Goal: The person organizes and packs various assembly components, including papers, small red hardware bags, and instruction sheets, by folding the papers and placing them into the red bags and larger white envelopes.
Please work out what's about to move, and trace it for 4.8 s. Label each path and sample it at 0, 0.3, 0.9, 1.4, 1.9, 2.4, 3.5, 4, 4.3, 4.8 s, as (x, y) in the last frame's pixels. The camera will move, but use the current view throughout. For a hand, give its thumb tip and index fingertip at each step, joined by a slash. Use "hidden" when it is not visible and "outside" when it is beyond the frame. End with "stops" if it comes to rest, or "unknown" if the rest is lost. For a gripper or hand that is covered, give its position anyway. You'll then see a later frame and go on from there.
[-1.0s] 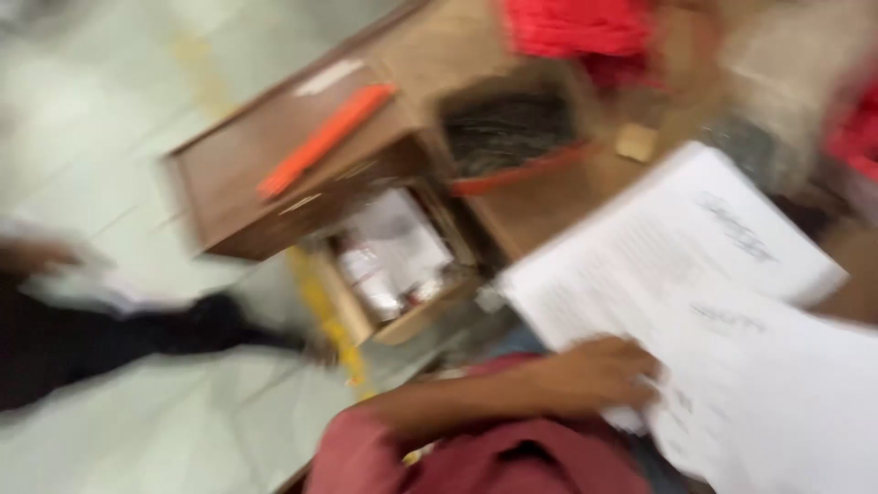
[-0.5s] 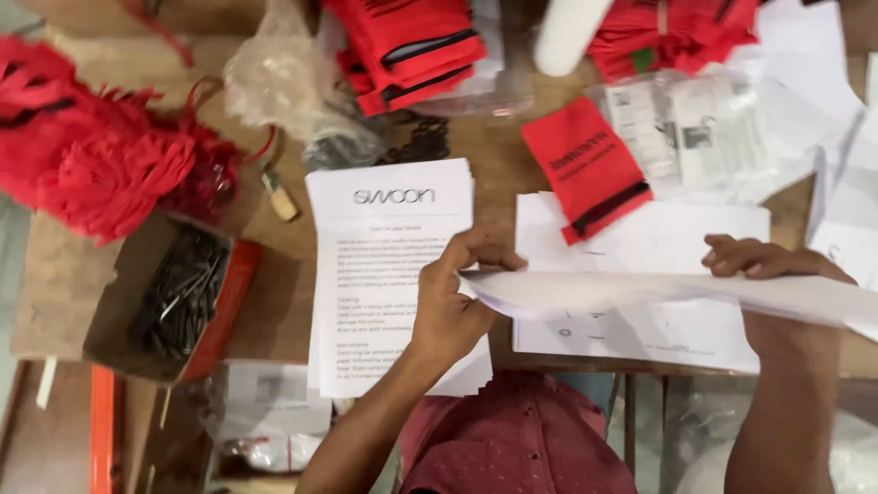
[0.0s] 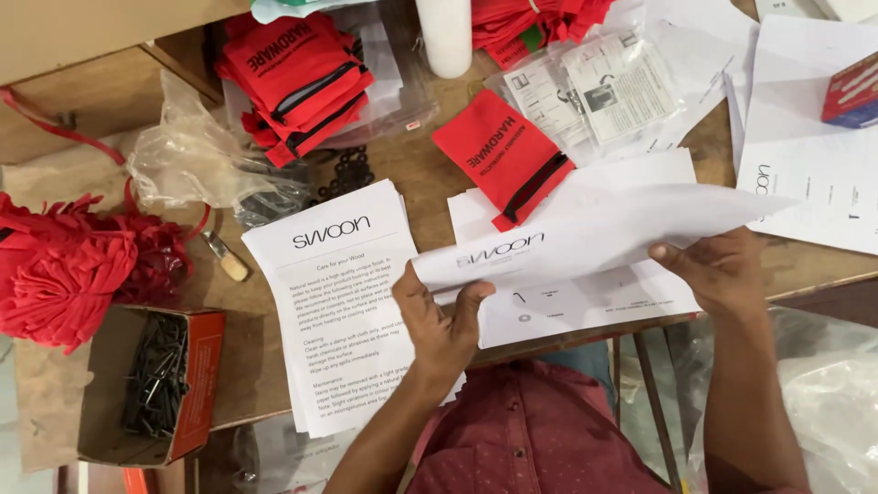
white Swoon instruction sheets: (590, 236) (611, 255) (588, 243) (568, 231) (577, 229) (539, 245) (517, 266) (506, 272) (518, 285) (520, 288)
left hand: (484, 286)/(445, 265) (472, 274)/(440, 272) (466, 263)/(447, 260) (442, 235)/(434, 205) (439, 233)/(440, 217) (441, 233)/(441, 219) (442, 240)/(437, 221) (436, 241)/(434, 224) (440, 250)/(439, 232) (442, 251)/(439, 232)
right hand: (655, 253)/(664, 215) (669, 255)/(682, 224) (665, 234)/(671, 210) (679, 230)/(681, 199) (704, 226)/(724, 196) (630, 273)/(621, 260) (571, 323)/(524, 305) (529, 359)/(506, 296) (495, 274)/(501, 211) (510, 256)/(517, 207)

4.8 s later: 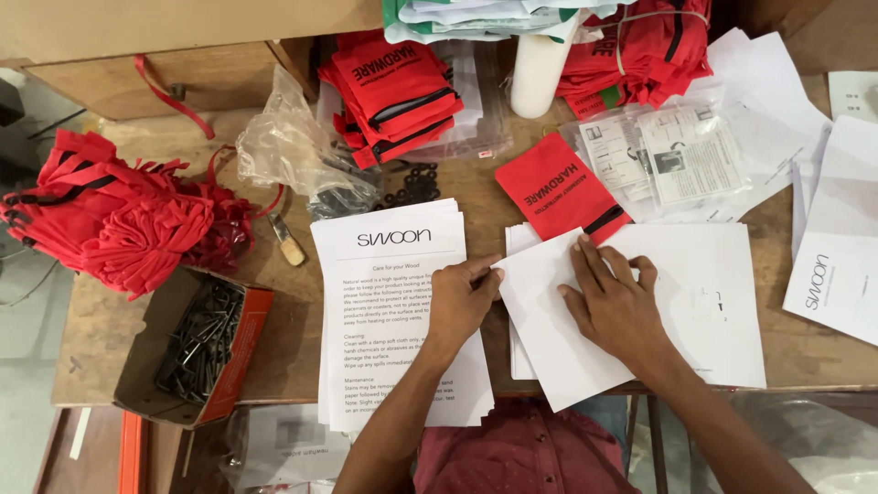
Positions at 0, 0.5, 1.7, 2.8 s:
white Swoon instruction sheets: (569, 321) (574, 316) (582, 267) (581, 271)
left hand: (500, 272)/(498, 254) (505, 269)/(502, 251) (583, 366)/(591, 330) (573, 344)/(567, 325)
right hand: (563, 289)/(579, 244) (633, 395)/(641, 357) (640, 319)/(634, 279) (619, 323)/(574, 296)

